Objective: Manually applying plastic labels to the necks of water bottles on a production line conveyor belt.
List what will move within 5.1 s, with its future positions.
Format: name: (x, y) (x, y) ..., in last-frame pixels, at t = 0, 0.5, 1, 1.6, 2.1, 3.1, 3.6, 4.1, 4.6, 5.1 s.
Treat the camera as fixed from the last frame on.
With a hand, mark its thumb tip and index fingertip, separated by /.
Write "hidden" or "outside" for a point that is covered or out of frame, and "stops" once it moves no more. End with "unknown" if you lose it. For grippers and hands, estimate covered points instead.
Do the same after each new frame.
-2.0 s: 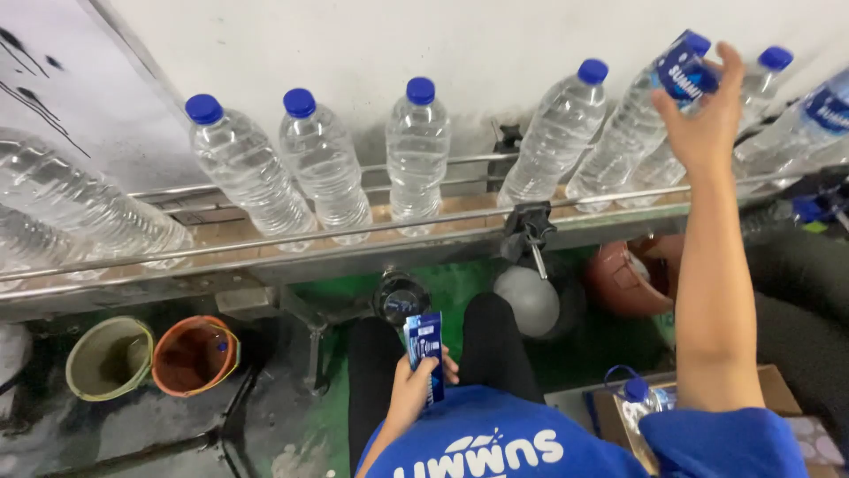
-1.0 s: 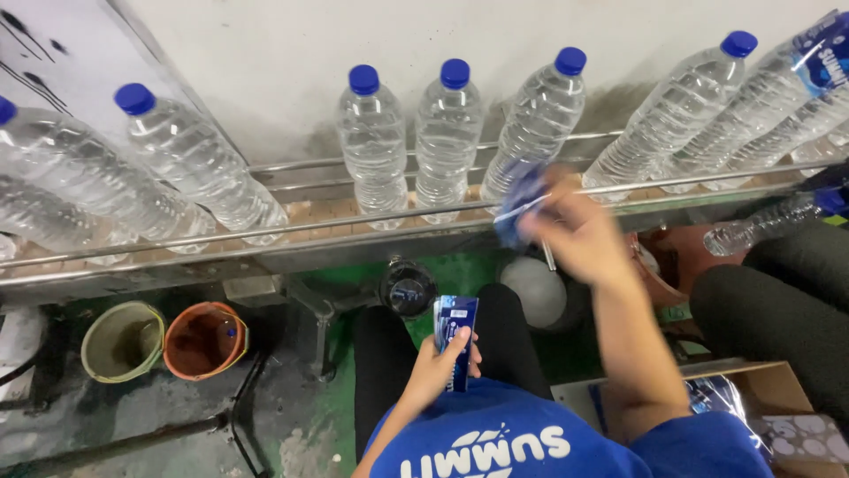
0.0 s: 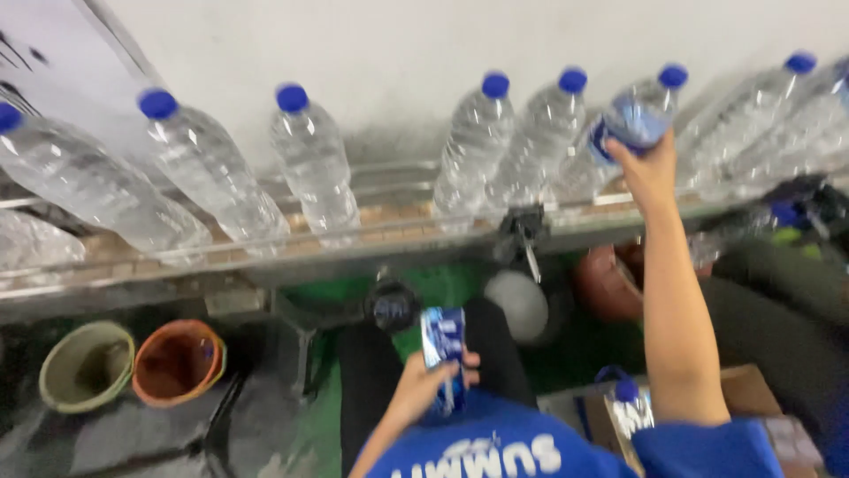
stack of blue plastic labels: (444, 356) (439, 345) (455, 357) (425, 365) (429, 358) (431, 355) (411, 341) (431, 354) (415, 334) (438, 340)
blue Summit sleeve label: (627, 130) (707, 113) (707, 113) (707, 113) (707, 113) (707, 113) hidden hidden hidden hidden
blue Summit sleeve label: hidden hidden (667, 139) (752, 82) (743, 101) outside outside outside hidden hidden
blue Summit sleeve label: hidden hidden hidden hidden hidden hidden (507, 309) (715, 79) (775, 65) (775, 65)
left hand: (460, 364)/(466, 350) (455, 348)/(456, 340) (467, 357)/(468, 375) (441, 364)/(448, 363) (447, 361)/(454, 353) (453, 357)/(449, 350) (414, 320)/(434, 332) (446, 356)/(454, 346) (438, 337)/(438, 335) (453, 338)/(451, 358)
right hand: (608, 139)/(643, 115) (447, 355)/(444, 311) (578, 197)/(585, 186) (622, 114)/(703, 62) (657, 117)/(710, 99) (724, 127)/(805, 130) (459, 338)/(454, 324) (676, 77)/(698, 64) (456, 323)/(447, 291) (543, 208)/(550, 201)

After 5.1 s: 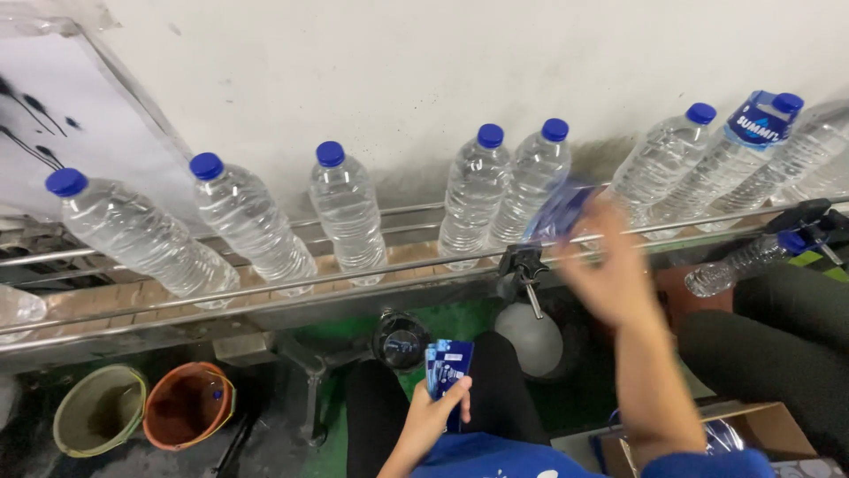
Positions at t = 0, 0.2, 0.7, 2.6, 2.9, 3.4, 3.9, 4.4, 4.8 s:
stack of blue plastic labels: (450, 378) (439, 386) (421, 388) hidden hidden hidden (430, 387) (436, 394) (435, 395)
blue Summit sleeve label: (562, 212) (582, 132) (650, 131) outside outside outside outside outside hidden
blue Summit sleeve label: hidden hidden hidden (624, 163) (669, 164) outside stops
blue Summit sleeve label: hidden hidden hidden hidden hidden hidden (511, 317) outside (770, 128)
left hand: (465, 377)/(464, 398) (462, 386)/(451, 412) (436, 392)/(445, 385) unknown
right hand: (549, 245)/(556, 237) (570, 144)/(576, 129) (635, 130)/(665, 97) (577, 187)/(649, 147) (607, 182)/(680, 151) (466, 342)/(463, 339) (489, 315)/(489, 316) (620, 132)/(652, 97) (632, 174)/(724, 137)

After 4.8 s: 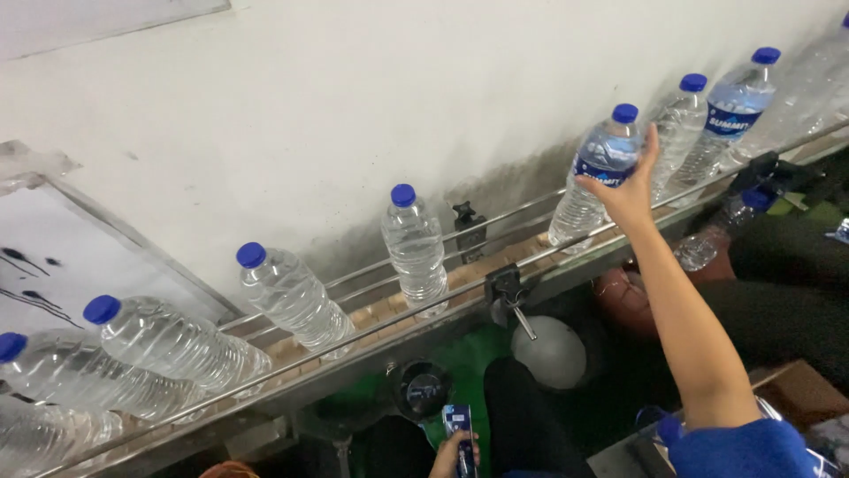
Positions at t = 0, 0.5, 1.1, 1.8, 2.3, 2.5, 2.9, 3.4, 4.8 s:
blue Summit sleeve label: (606, 162) (811, 187) (811, 187) (811, 187) (811, 187) (811, 187) (811, 187) (811, 187) hidden
blue Summit sleeve label: hidden hidden (443, 403) (458, 237) (547, 169) (565, 109) (589, 161) (747, 84) (747, 84)
left hand: (469, 426)/(480, 432) (480, 434)/(481, 435) (445, 412)/(466, 423) (443, 415)/(460, 428) (446, 411)/(462, 426) (450, 415)/(465, 430) (452, 415)/(466, 430) (460, 433)/(465, 427) (471, 416)/(468, 426)
right hand: (579, 181)/(652, 128) (561, 310)/(564, 302) (455, 397)/(457, 393) (458, 181)/(458, 145) (538, 109)/(542, 107) (570, 62)/(583, 69) (591, 114)/(595, 118) (604, 160)/(660, 105) (558, 147)/(606, 108)

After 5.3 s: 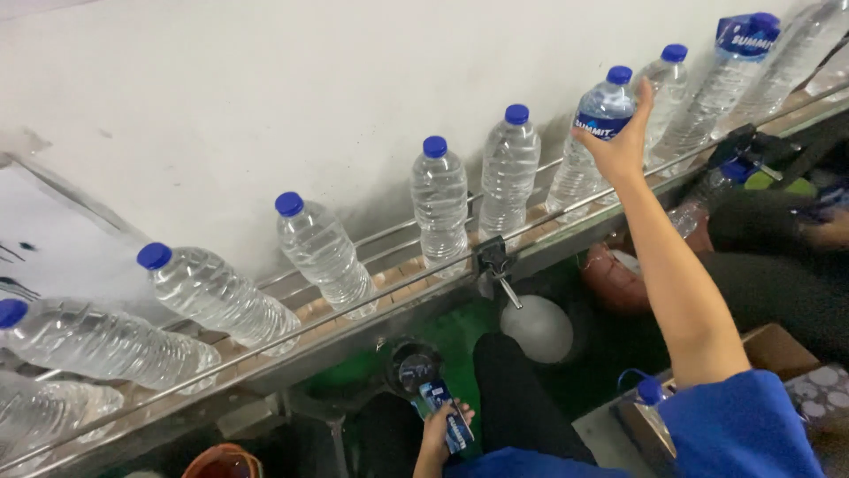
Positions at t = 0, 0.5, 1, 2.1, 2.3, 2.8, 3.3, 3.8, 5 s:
stack of blue plastic labels: (447, 416) (457, 410) (458, 428) (468, 411) (457, 415) (464, 424) stops
blue Summit sleeve label: (602, 119) (799, 62) (799, 62) (799, 62) (799, 62) (799, 62) hidden hidden hidden
blue Summit sleeve label: hidden hidden (465, 412) (707, 74) (707, 74) (707, 74) (707, 74) (707, 74) hidden
blue Summit sleeve label: hidden hidden hidden hidden (456, 397) (530, 208) (547, 139) (585, 145) (690, 106)
left hand: (454, 400)/(458, 396) (471, 399)/(462, 403) (451, 396)/(470, 407) (482, 402)/(482, 404) (457, 390)/(466, 398) (462, 395)/(481, 413) (457, 391)/(475, 410) (468, 403)/(478, 406) (457, 395)/(476, 413)
right hand: (572, 127)/(645, 75) (573, 217)/(604, 200) (452, 389)/(459, 385) (510, 340)/(510, 324) (470, 404)/(476, 396) (519, 236)/(520, 221) (530, 151)/(557, 90) (559, 168)/(621, 101) (475, 302)/(473, 292)

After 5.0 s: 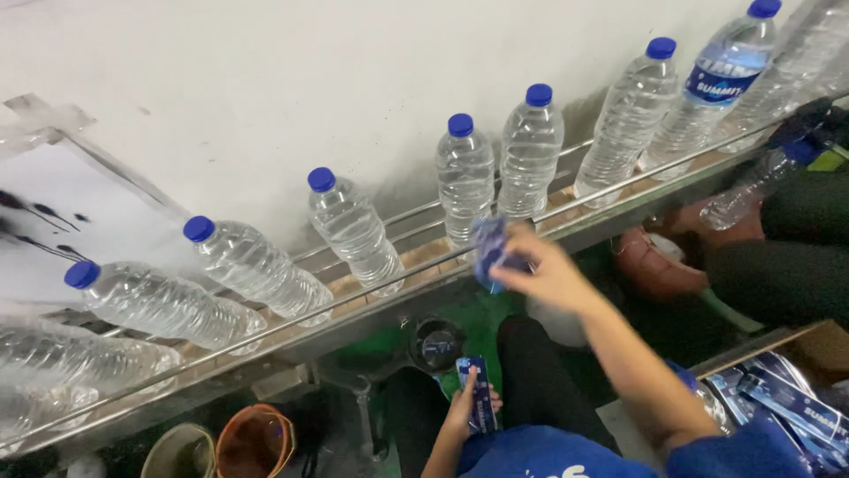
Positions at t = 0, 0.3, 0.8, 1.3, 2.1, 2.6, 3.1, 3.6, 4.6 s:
stack of blue plastic labels: (476, 393) (467, 391) (470, 385) (474, 389) (440, 405) (455, 359) (476, 385) (452, 370) (446, 379)
blue Summit sleeve label: (496, 252) hidden hidden hidden (720, 64) (720, 64) (720, 64) (720, 64) hidden
blue Summit sleeve label: hidden hidden hidden hidden hidden (460, 329) (639, 44) (672, 16) (672, 16)
blue Summit sleeve label: hidden hidden hidden hidden hidden hidden hidden (441, 334) (687, 15)
left hand: (475, 367)/(493, 385) (463, 364)/(481, 377) (481, 379)/(486, 375) (487, 384)/(488, 379) (452, 397)/(454, 394) (458, 346)/(476, 363) (489, 392)/(496, 386) (450, 350)/(466, 351) (468, 373)/(468, 368)

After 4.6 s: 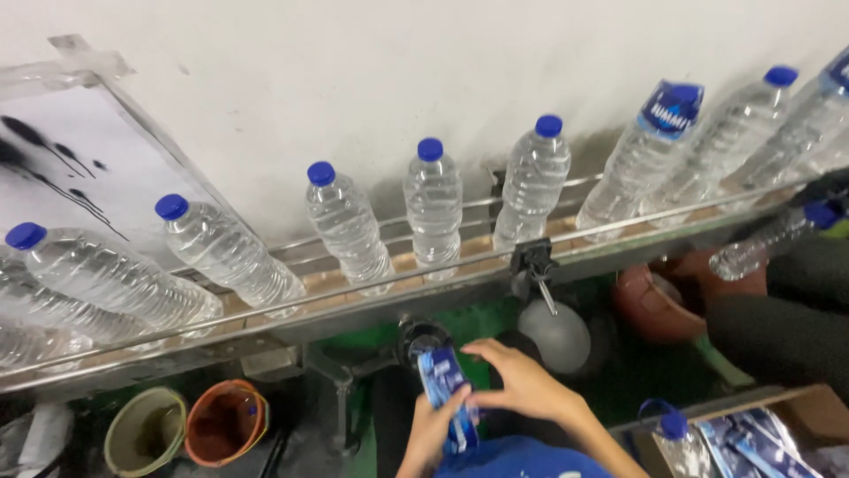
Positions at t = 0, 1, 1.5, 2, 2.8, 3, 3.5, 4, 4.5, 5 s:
stack of blue plastic labels: (448, 398) (463, 414) (473, 413) (477, 391) (459, 407) (453, 404) (456, 402) (456, 401) (451, 404) (445, 398)
blue Summit sleeve label: hidden (556, 174) (626, 173) (743, 134) stops
blue Summit sleeve label: hidden hidden hidden hidden (594, 136) (544, 132) (596, 134) (643, 132) stops
blue Summit sleeve label: hidden hidden hidden hidden hidden hidden hidden hidden (542, 229) (594, 111)
left hand: (470, 395)/(470, 390) (474, 417)/(487, 408) (486, 419)/(492, 408) (494, 402)/(494, 399) (469, 381)/(475, 400) (461, 385)/(464, 393) (462, 392)/(471, 390) (466, 384)/(470, 393) (453, 377)/(467, 392) (453, 389)/(462, 387)
right hand: (470, 401)/(464, 351) (523, 171)/(567, 120) (568, 186)/(656, 135) (607, 205)/(687, 156) (564, 192)/(571, 178) (536, 147)/(548, 110) (596, 146)/(642, 97) (461, 404)/(470, 366) (534, 261)/(532, 241) (579, 122)/(600, 78)

